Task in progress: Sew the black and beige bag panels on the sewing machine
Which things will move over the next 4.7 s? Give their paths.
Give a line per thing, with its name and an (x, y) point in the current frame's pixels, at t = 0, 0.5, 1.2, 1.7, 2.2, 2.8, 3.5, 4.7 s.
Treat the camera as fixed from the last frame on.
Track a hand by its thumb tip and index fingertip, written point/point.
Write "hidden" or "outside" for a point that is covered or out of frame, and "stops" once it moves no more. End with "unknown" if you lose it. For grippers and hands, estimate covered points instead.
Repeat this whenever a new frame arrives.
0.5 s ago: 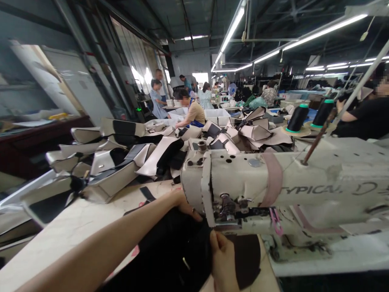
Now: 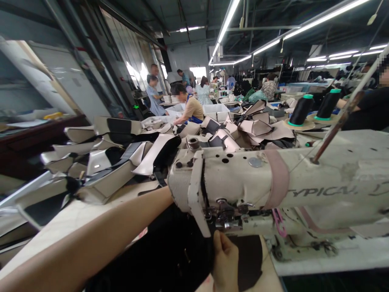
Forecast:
black and beige bag panel: (164, 255) (151, 238) (154, 239) (155, 240) (156, 232) (157, 233) (157, 232) (153, 234)
right hand: (215, 231)/(205, 238) (215, 232)/(208, 237) (215, 232)/(208, 233) (213, 231)/(207, 232) (214, 229)/(208, 230) (215, 230)/(209, 239) (216, 229)/(210, 239) (229, 239)/(230, 251)

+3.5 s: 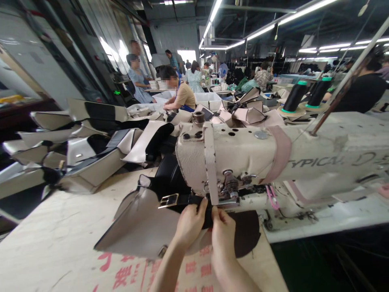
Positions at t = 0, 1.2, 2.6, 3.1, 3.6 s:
right hand: (214, 208)/(208, 217) (227, 214)/(228, 226) (343, 219)/(348, 201) (209, 218)/(214, 235) (213, 211)/(216, 225)

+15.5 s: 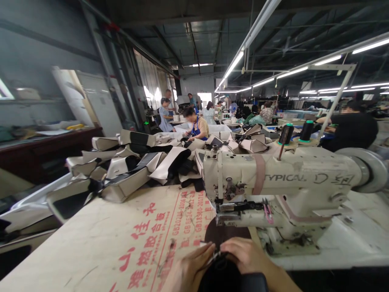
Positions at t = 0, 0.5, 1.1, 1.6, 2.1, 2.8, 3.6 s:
black and beige bag panel: (224, 277) outside (226, 286) (229, 283) (225, 273) (222, 254) (214, 265)
left hand: (208, 265)/(219, 248) (215, 268)/(221, 260) (224, 245)/(213, 263) (228, 245)/(217, 261) (210, 251)/(218, 244) (211, 240)/(223, 234) (205, 241)/(211, 234)
right hand: (227, 257)/(220, 254) (230, 261)/(223, 258) (236, 263)/(231, 266) (235, 257)/(229, 256) (236, 243)/(227, 242) (231, 236)/(222, 230) (227, 235)/(221, 240)

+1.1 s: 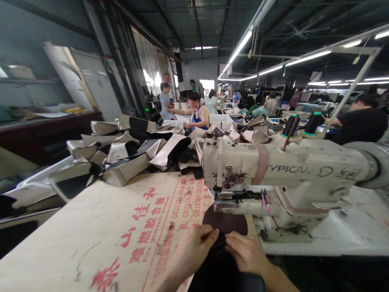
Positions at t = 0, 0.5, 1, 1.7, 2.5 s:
black and beige bag panel: (219, 268) (222, 266) (219, 256) (216, 239) (209, 248)
left hand: (219, 231)/(207, 247) (223, 231)/(211, 245) (205, 236)/(213, 230) (206, 226)/(219, 221) (200, 227)/(207, 220)
right hand: (230, 247)/(225, 250) (230, 242)/(223, 241) (231, 229)/(223, 228) (227, 223)/(218, 217) (222, 221)/(217, 226)

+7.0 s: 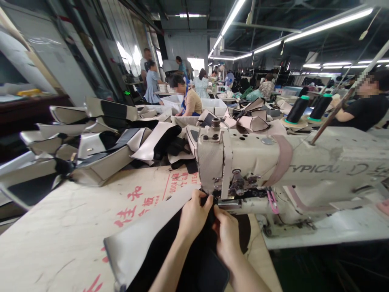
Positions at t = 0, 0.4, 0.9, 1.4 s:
right hand: (216, 203)/(210, 210) (272, 214)/(269, 210) (326, 229)/(330, 213) (335, 220)/(340, 202)

